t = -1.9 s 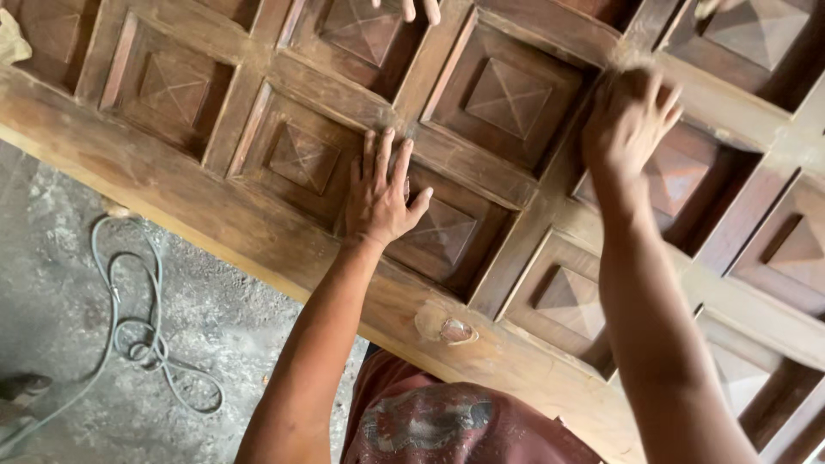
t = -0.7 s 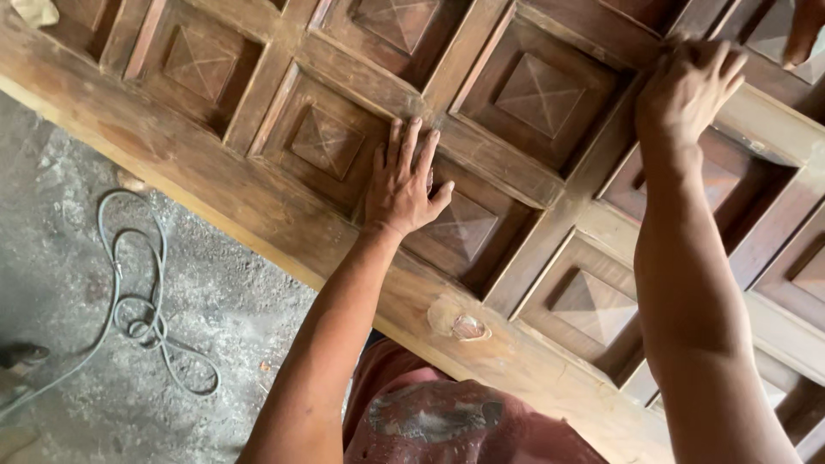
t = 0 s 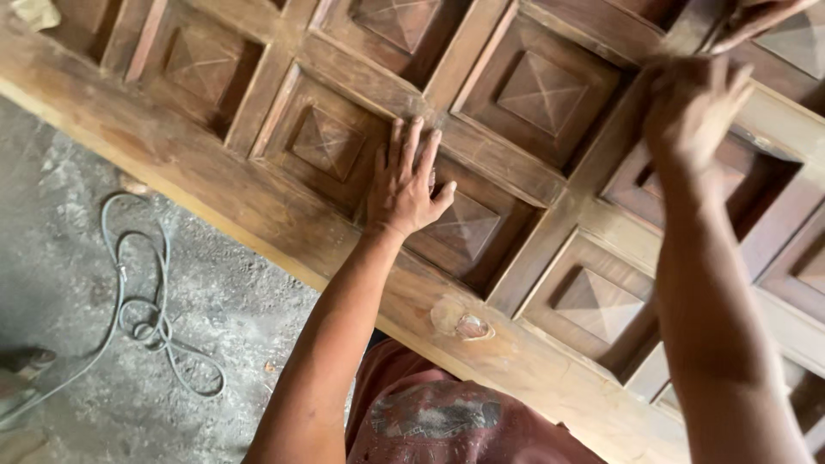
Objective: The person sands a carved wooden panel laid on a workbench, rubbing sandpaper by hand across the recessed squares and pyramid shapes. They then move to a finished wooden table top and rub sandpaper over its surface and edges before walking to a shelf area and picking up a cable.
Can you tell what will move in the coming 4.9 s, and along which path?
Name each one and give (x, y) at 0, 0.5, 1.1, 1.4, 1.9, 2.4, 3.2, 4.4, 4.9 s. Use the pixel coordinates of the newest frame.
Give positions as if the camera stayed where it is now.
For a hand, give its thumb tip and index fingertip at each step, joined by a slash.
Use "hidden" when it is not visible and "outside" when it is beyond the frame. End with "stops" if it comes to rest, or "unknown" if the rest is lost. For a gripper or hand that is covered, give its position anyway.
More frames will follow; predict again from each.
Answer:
dark worn sandpaper piece: (631, 126) (600, 163) hidden hidden hidden (579, 405) (445, 367) (445, 389) (524, 235)
left hand: (451, 183)/(435, 128) (452, 188)/(434, 133) (452, 185)/(435, 128) (453, 184)/(437, 127) (447, 180)/(433, 129) (402, 185)/(409, 167) (300, 288)/(318, 288) (432, 382)/(448, 323) (335, 379)/(333, 406)
right hand: (672, 87)/(654, 91) (595, 157)/(602, 147) (680, 75)/(675, 78) (659, 83)/(661, 77) (550, 218)/(552, 192) (562, 409)/(576, 394) (436, 381)/(451, 381) (453, 393)/(443, 373) (543, 240)/(538, 212)

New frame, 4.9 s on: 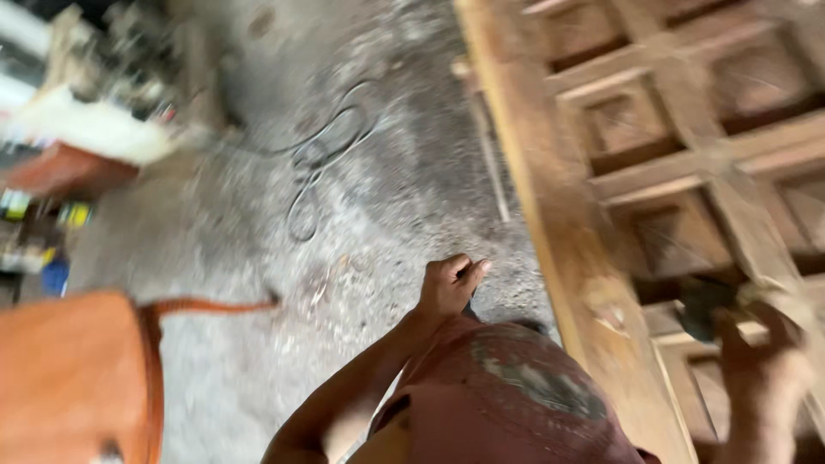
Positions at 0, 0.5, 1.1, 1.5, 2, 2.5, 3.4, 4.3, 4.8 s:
folded yellow-backed sandpaper: hidden outside outside outside outside (92, 385) (45, 215) outside outside
left hand: (485, 265)/(462, 281) (387, 268)/(388, 251) (279, 279)/(282, 270) (227, 334)/(226, 342) (127, 440)/outside (104, 379)/(107, 377) (65, 308)/(43, 331) outside outside
right hand: (723, 320)/(733, 302) (612, 229)/(632, 236) (321, 214)/(336, 208) (247, 223)/(251, 217) (158, 249)/(161, 249) (106, 248)/(109, 246) (43, 210)/(52, 212) outside outside

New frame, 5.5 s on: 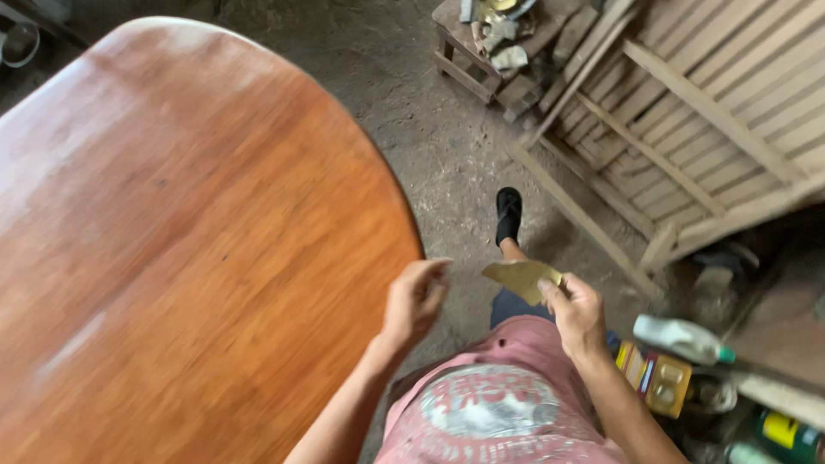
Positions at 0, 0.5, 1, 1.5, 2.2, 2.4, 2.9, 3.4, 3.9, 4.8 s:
folded yellow-backed sandpaper: (522, 278) (501, 76) (493, 45) stops
blue-gray sandpaper with pale backing: hidden (518, 4) (518, 4) (519, 8) (545, 15) (538, 23) (485, 59) (406, 132) (336, 249) (242, 345)
left hand: (443, 281)/(447, 264) (351, 130)/(335, 117) (338, 153)/(327, 151) (336, 155)/(328, 152) (334, 156)/(326, 155) (333, 158)/(324, 156) (347, 131)/(330, 127) (396, 154)/(412, 150) (352, 256)/(324, 239) (287, 306)/(241, 326)
right hand: (545, 285)/(543, 293) (513, 68)/(516, 72) (497, 36)/(501, 39) (522, 4)/(532, 10) (550, 16)/(550, 20) (543, 19)/(542, 28) (486, 58)/(485, 71) (397, 140)/(399, 143) (272, 220)/(244, 200) (288, 201)/(266, 185)

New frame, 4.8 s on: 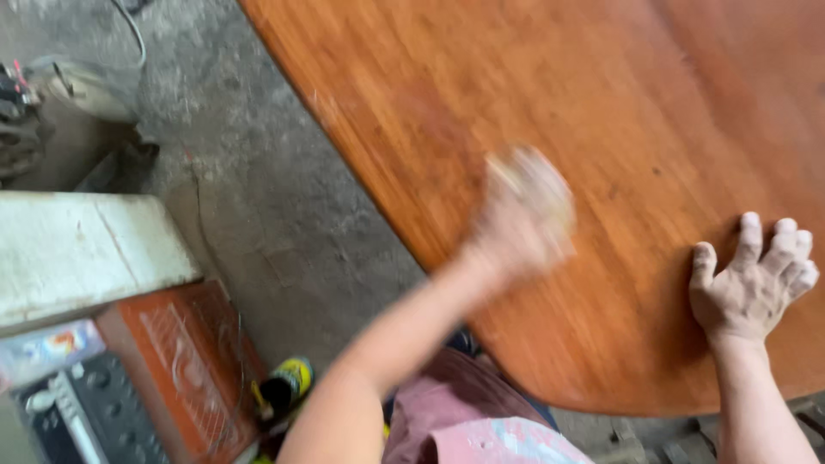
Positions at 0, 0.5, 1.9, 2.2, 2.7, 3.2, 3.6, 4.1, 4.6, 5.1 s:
blue-gray sandpaper with pale backing: (535, 191) outside (694, 73) outside (747, 183) (650, 38) (681, 100) (752, 170) (686, 61) (515, 119)
left hand: (561, 237)/(555, 180) outside (477, 176)/(487, 131) (515, 1)/outside (513, 13)/outside (510, 15)/outside (512, 18)/outside (514, 15)/outside (504, 17)/outside (501, 1)/outside
right hand: (703, 254)/(746, 236) (718, 265)/(761, 255) (625, 99)/(691, 74) (764, 235)/outside (694, 190)/(740, 166) (604, 103)/(641, 51) (650, 119)/(710, 91) (704, 160)/(782, 149) (644, 85)/(711, 65) (498, 142)/(566, 118)

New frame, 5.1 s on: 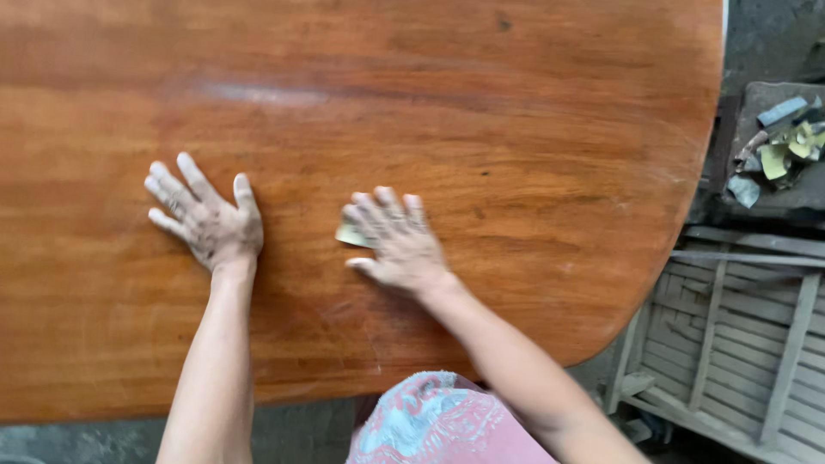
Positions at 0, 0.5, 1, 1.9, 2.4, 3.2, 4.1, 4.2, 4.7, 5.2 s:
blue-gray sandpaper with pale backing: (357, 232) (405, 306) (439, 330) (426, 365) (297, 362) (173, 336) outside outside outside outside
left hand: (243, 175)/(175, 155) (227, 175)/(169, 158) (307, 298)/(265, 273) (424, 370)/(441, 362) (303, 361)/(292, 345) (216, 363)/(178, 327) outside outside outside outside
right hand: (365, 247)/(382, 187) (410, 324)/(434, 269) (430, 360)/(442, 306) (439, 358)/(437, 342) (237, 278)/(215, 235) (286, 271)/(279, 229) outside outside outside outside

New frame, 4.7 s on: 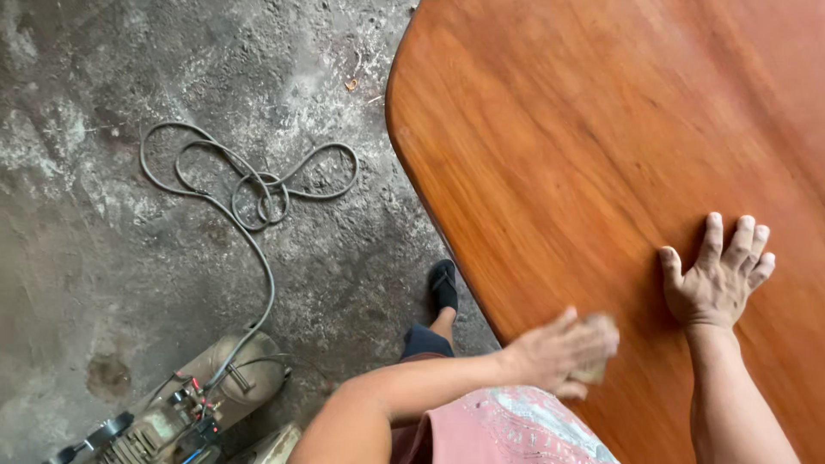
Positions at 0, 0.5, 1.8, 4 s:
blue-gray sandpaper with pale backing: (592, 353) (528, 86) (473, 261) (472, 8)
left hand: (596, 394)/(626, 336) (548, 124)/(522, 65) (484, 279)/(461, 242) (459, 33)/outside
right hand: (661, 249)/(715, 217) (661, 255)/(710, 222) (664, 241)/(710, 207) (590, 38)/(659, 46)

